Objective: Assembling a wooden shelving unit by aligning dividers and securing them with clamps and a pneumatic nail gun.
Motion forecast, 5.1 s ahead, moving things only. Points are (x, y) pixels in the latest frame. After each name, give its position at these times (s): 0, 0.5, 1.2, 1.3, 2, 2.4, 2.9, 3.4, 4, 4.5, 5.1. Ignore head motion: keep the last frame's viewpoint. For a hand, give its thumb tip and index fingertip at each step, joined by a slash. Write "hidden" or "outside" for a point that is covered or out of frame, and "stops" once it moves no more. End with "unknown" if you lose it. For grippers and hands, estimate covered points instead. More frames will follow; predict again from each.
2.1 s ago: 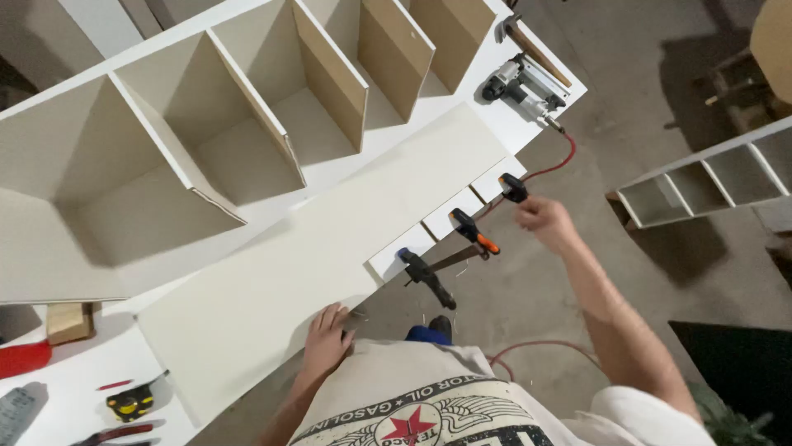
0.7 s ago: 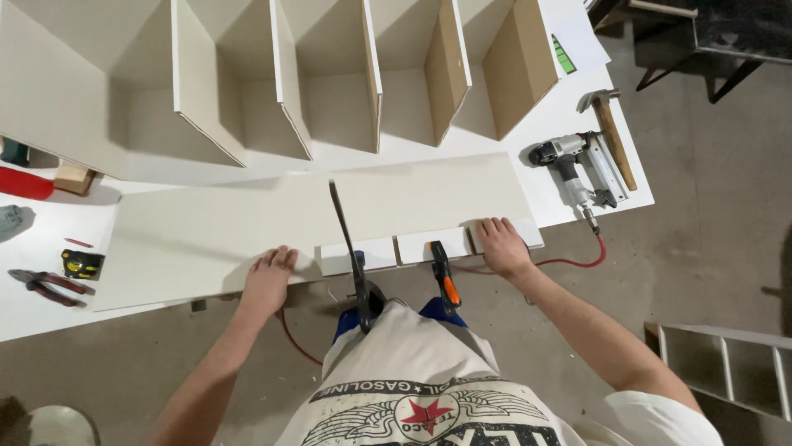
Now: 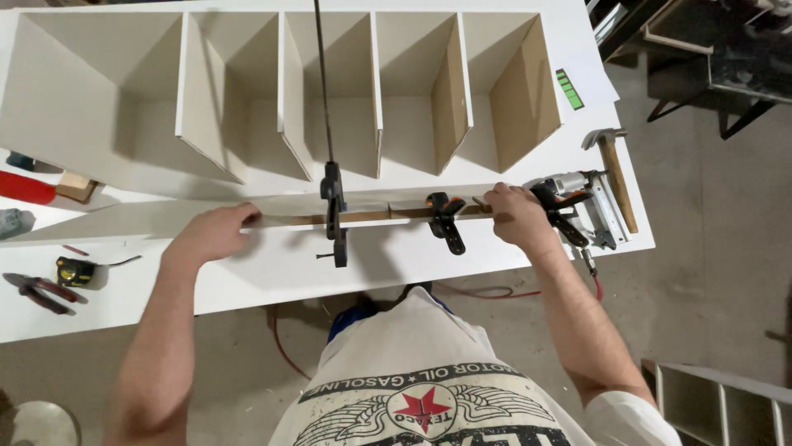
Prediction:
long white panel with clamped-on spacer blocks: (270, 217) (259, 196) (264, 203) (262, 200) (273, 185) (263, 189) (261, 192) (255, 194) (267, 188) (272, 189) (275, 186)
left hand: (248, 239)/(259, 216) (234, 194)/(245, 187) (254, 203)/(244, 194) (257, 199)/(244, 191) (268, 177)/(248, 170) (266, 176)/(244, 172) (263, 180)/(240, 173) (254, 183)/(230, 176) (266, 178)/(242, 171) (269, 180)/(248, 167) (265, 177)/(247, 164)
right hand: (504, 218)/(492, 209) (489, 174)/(485, 155) (538, 187)/(576, 168) (539, 183)/(578, 166) (545, 160)/(567, 149) (546, 172)/(564, 159) (547, 165)/(563, 157) (543, 161)/(566, 152) (549, 162)/(564, 157) (546, 165)/(569, 155) (547, 155)/(569, 148)

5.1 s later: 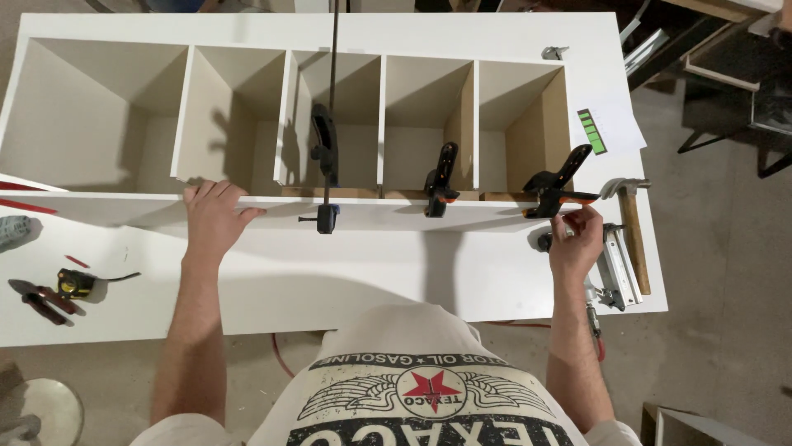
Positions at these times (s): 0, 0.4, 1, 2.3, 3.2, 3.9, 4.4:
right hand: (558, 212)/(581, 209) (557, 215)/(579, 210) (558, 218)/(580, 209) (480, 173)/(486, 183) (479, 177)/(490, 181) (387, 208)/(384, 200) (388, 172)/(391, 170)

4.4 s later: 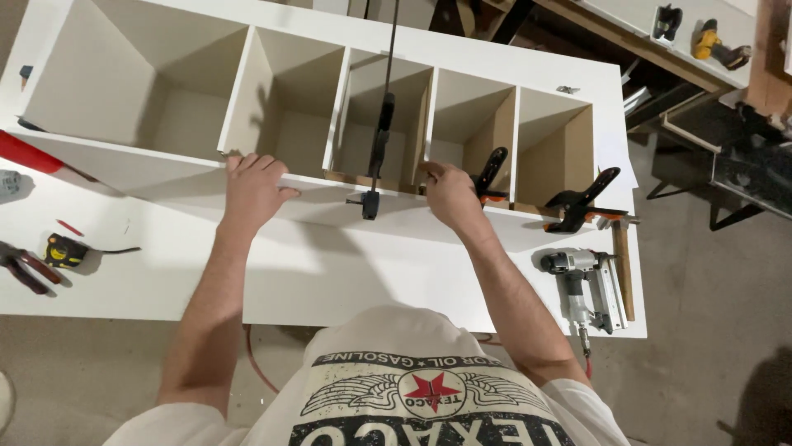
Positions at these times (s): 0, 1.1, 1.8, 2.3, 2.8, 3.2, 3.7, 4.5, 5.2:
long white panel with clamped-on spacer blocks: (303, 204) (305, 199) (306, 198) (307, 198) (307, 198) (307, 198) (309, 197) (306, 204) (324, 209)
right hand: (427, 177)/(428, 176) (426, 189)/(423, 168) (427, 189)/(423, 171) (419, 203)/(427, 171) (418, 205)/(426, 173) (418, 204)/(425, 174) (419, 203)/(425, 173) (513, 274)/(513, 272) (569, 237)/(583, 239)

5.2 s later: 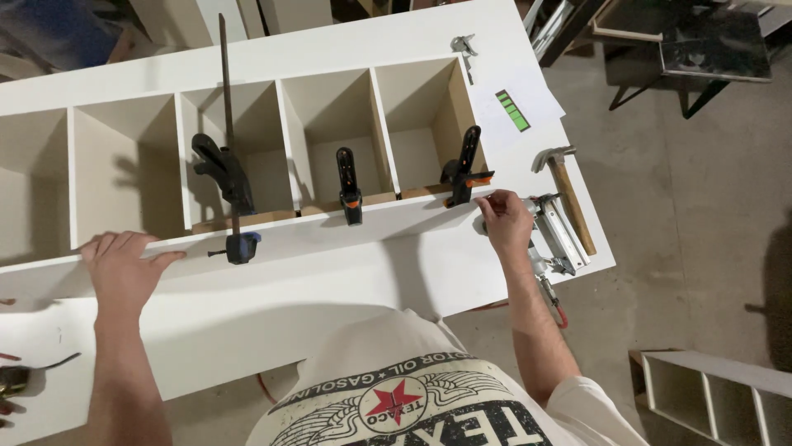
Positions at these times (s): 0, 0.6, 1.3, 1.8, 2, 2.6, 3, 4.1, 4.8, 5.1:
long white panel with clamped-on spacer blocks: (198, 265) (189, 255) (186, 257) (188, 256) (189, 255) (201, 253) (204, 253) (176, 257) (172, 249) (180, 241)
left hand: (186, 255)/(154, 246) (187, 251)/(157, 248) (186, 249)/(161, 246) (186, 248)/(159, 248) (187, 248)/(158, 247) (203, 245)/(185, 237) (199, 247)/(188, 238) unknown
right hand: (477, 200)/(492, 197) (467, 198)/(478, 183) (474, 195)/(472, 185) (473, 198)/(472, 181) (476, 197)/(474, 176) (466, 199)/(474, 184) (466, 197)/(472, 179) (410, 242)/(447, 228) (360, 217)/(420, 201) (358, 216)/(418, 201)

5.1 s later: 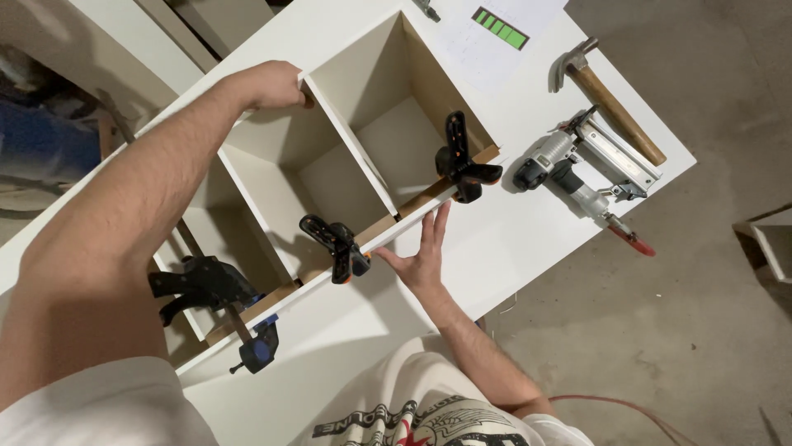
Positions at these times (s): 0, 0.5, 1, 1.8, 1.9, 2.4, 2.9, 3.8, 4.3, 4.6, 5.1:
long white panel with clamped-on spacer blocks: (208, 362) (209, 361) (206, 372) (184, 383) (178, 385) (172, 379) (217, 354) (204, 365) (203, 380) (209, 375) (271, 346)
left hand: (304, 106)/(311, 104) (309, 105)/(307, 102) (238, 113)/(226, 109) (226, 150)/(213, 153) (228, 150)/(214, 151) (213, 147)/(213, 154) (249, 139)/(245, 122) (252, 114)/(253, 125) (263, 107)/(257, 117) (302, 81)/(299, 87) (415, 90)/(427, 64)
right hand: (375, 250)/(432, 213) (373, 250)/(430, 211) (337, 316)/(352, 290) (288, 308)/(301, 273) (284, 310)/(296, 273) (288, 310)/(299, 279) (346, 279)/(399, 241) (329, 279)/(391, 238) (377, 258)/(424, 227) (379, 243)/(437, 201) (456, 208)/(481, 195)

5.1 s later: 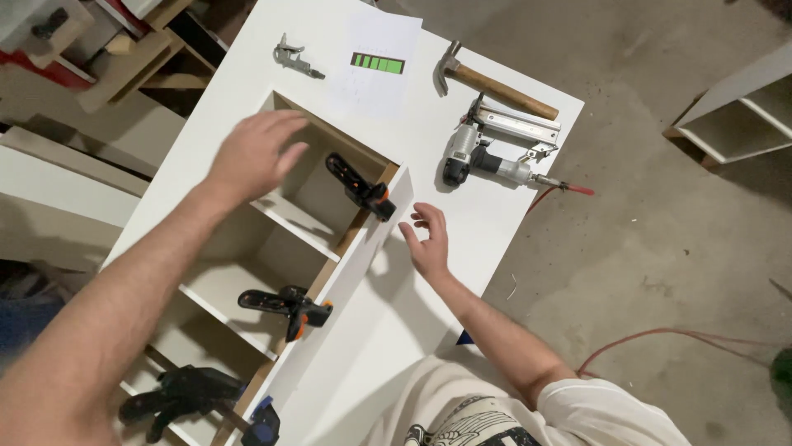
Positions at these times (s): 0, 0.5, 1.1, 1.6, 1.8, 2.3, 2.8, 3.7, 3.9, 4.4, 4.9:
long white panel with clamped-on spacer blocks: (266, 427) (326, 330) (336, 308) (334, 313) (331, 319) (321, 345) (306, 370) (260, 435) stops
left hand: (306, 148)/(306, 124) (395, 165)/(393, 159) (397, 164)/(389, 163) (401, 163)/(392, 161) (398, 167)/(389, 165) (399, 161)/(388, 162) (396, 164)/(388, 163) (190, 308)/(179, 275) outside outside outside
right hand: (398, 227)/(414, 207) (397, 219)/(417, 194) (401, 210)/(418, 182) (403, 210)/(414, 184) (403, 210)/(415, 184) (409, 200)/(413, 194) (415, 212)/(425, 192) (401, 312)/(407, 318) (390, 369)/(393, 363) outside outside

